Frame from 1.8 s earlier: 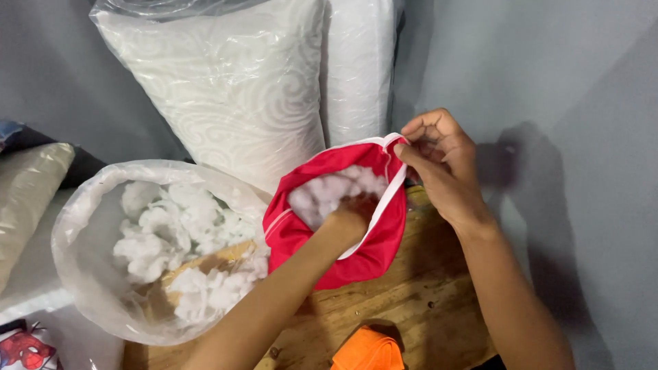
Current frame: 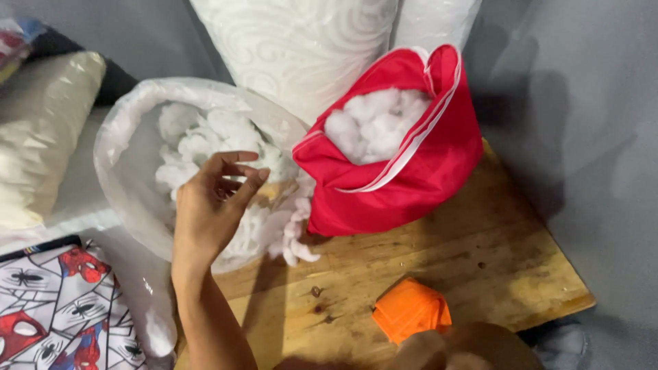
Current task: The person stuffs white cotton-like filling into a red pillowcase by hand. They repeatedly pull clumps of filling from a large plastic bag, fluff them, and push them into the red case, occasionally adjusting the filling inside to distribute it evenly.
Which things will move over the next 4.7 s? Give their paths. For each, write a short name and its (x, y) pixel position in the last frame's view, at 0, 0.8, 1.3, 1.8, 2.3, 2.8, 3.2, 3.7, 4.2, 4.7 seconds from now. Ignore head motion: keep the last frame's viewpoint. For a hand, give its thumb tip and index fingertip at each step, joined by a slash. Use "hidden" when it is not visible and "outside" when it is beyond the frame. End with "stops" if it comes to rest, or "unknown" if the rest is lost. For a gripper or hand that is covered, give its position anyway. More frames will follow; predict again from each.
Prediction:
clump of white filling: hidden hidden hidden hidden (238, 210) (241, 187) (198, 161) (197, 163) (242, 165) (408, 60)
left hand: (265, 173)/(255, 161) (228, 204)/(211, 195) (214, 205)/(200, 196) (196, 200)/(182, 199) (147, 205)/(148, 206) (179, 210)/(156, 195) (218, 192)/(173, 150) (179, 171)/(172, 154) (225, 166)/(224, 147) (172, 148)/(180, 130)
right hand: outside/(137, 356) (264, 273)/(269, 214) (285, 240)/(264, 220) (281, 215)/(257, 194) (250, 244)/(219, 196) (235, 183)/(220, 175) (179, 153)/(184, 133) (199, 164)/(205, 138) (269, 162)/(266, 138) (403, 63)/(408, 36)

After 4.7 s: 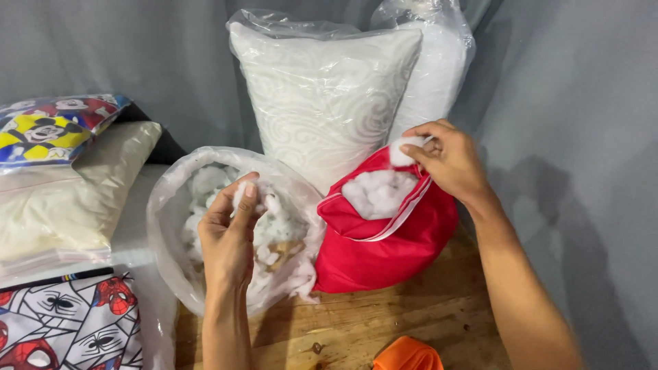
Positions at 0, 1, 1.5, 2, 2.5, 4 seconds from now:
clump of white filling: (408, 150) (388, 165) (353, 192) (362, 176) (374, 183) hidden
clump of white filling: (300, 280) (300, 280) (300, 280) (300, 280) (300, 280) (340, 187)
left hand: (252, 189)/(254, 180) (260, 188)/(269, 176) (330, 195)/(330, 177) (359, 186)/(350, 168) (331, 185)/(324, 170) (324, 194)/(329, 179)
right hand: (406, 152)/(408, 136) (382, 178)/(379, 169) (372, 188)/(363, 170) (372, 172)/(371, 164) (399, 164)/(392, 160) (362, 193)/(354, 176)

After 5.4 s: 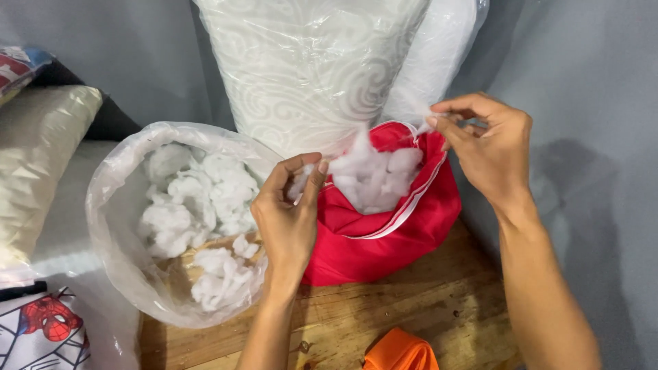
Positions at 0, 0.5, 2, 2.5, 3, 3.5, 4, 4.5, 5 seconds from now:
clump of white filling: (347, 164) (346, 172) (380, 140) (360, 166) (393, 124) (380, 173) (387, 182) (401, 160) (381, 173)
left hand: (322, 166)/(316, 158) (329, 166)/(324, 156) (383, 209)/(377, 203) (371, 192)/(367, 180) (363, 194)/(369, 188) (376, 201)/(361, 169) (359, 191)/(363, 172) (354, 192)/(360, 171) (397, 221)/(394, 218)
right hand: (426, 123)/(431, 113) (425, 160)/(398, 151) (411, 147)/(415, 136) (381, 172)/(382, 164) (418, 143)/(426, 141) (375, 180)/(378, 166) (383, 174)/(379, 167) (417, 126)/(419, 116) (418, 137)/(397, 124)

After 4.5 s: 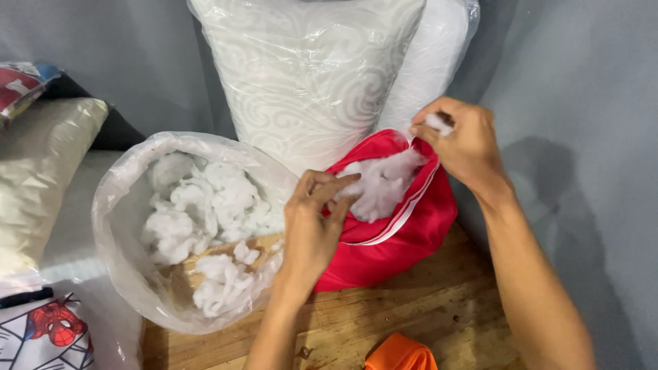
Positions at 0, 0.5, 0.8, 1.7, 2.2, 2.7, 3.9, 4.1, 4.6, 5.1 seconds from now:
red pillowcase: (386, 216) (381, 210) (383, 217) (404, 215) (468, 247) (480, 244) (459, 335) (450, 334) (438, 321) (449, 321)
clump of white filling: (396, 164) (377, 178) (377, 178) hidden hidden hidden hidden hidden hidden hidden
left hand: (350, 195)/(356, 176) (393, 224)/(391, 221) (389, 228)/(388, 230) (354, 214)/(328, 231) (362, 240)/(352, 236) (386, 242)/(370, 235) (385, 340)/(380, 329) (382, 319)/(382, 335) (358, 302)/(356, 313) outside
right hand: (411, 132)/(413, 122) (413, 143)/(393, 131) (403, 149)/(405, 142) (455, 147)/(456, 159) (554, 189)/(540, 208) (558, 253)/(546, 257) (499, 364)/(506, 352) (493, 327)/(491, 328) (497, 309)/(492, 301) outside

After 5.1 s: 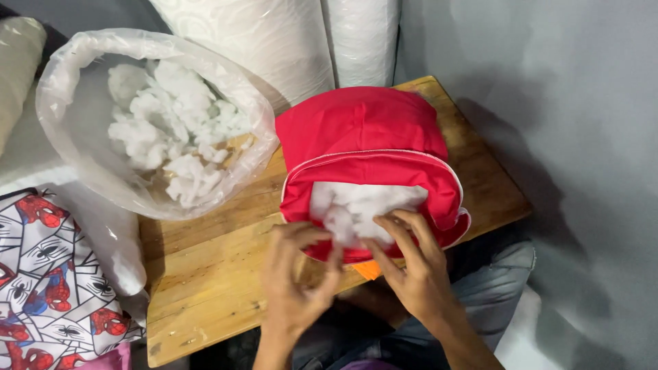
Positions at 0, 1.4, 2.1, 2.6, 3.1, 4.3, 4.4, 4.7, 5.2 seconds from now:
red pillowcase: (368, 170) (365, 164) (366, 163) (367, 156) (367, 159) (369, 160) (368, 161) (370, 154) (364, 155)
left hand: (337, 245)/(324, 230) (331, 210)/(333, 198) (355, 207)/(365, 190) (329, 201)/(327, 192) (340, 215)/(343, 212) (366, 197)/(383, 181) (360, 207)/(379, 171) (354, 200)/(340, 156) (335, 177)/(329, 164)
right hand: (369, 241)/(378, 219) (402, 207)/(398, 194) (370, 217)/(364, 197) (407, 206)/(405, 199) (382, 230)/(386, 215) (398, 210)/(395, 175) (399, 213)/(394, 168) (400, 204)/(415, 158) (404, 202)/(407, 179)

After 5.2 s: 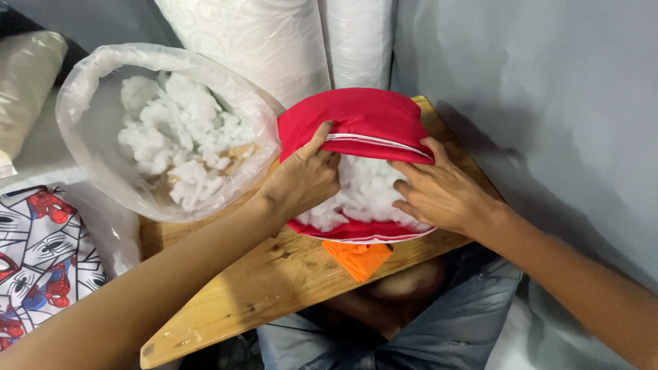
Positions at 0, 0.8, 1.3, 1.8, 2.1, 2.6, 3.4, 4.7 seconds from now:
clump of white filling: (195, 184) (195, 184) (195, 184) (195, 184) (195, 184) (195, 184) (207, 161) (325, 233)
left hand: (331, 183)/(326, 172) (322, 192)/(314, 188) (343, 214)/(341, 200) (326, 220)/(322, 203) (340, 228)/(349, 217) (202, 165)/(201, 192) (221, 158)/(207, 154) (316, 210)/(313, 218)
right hand: (395, 207)/(398, 187) (405, 214)/(416, 202) (380, 227)/(364, 203) (388, 225)/(399, 221) (390, 217)/(397, 211) (513, 188)/(500, 203) (442, 276)/(438, 294) (349, 239)/(352, 221)

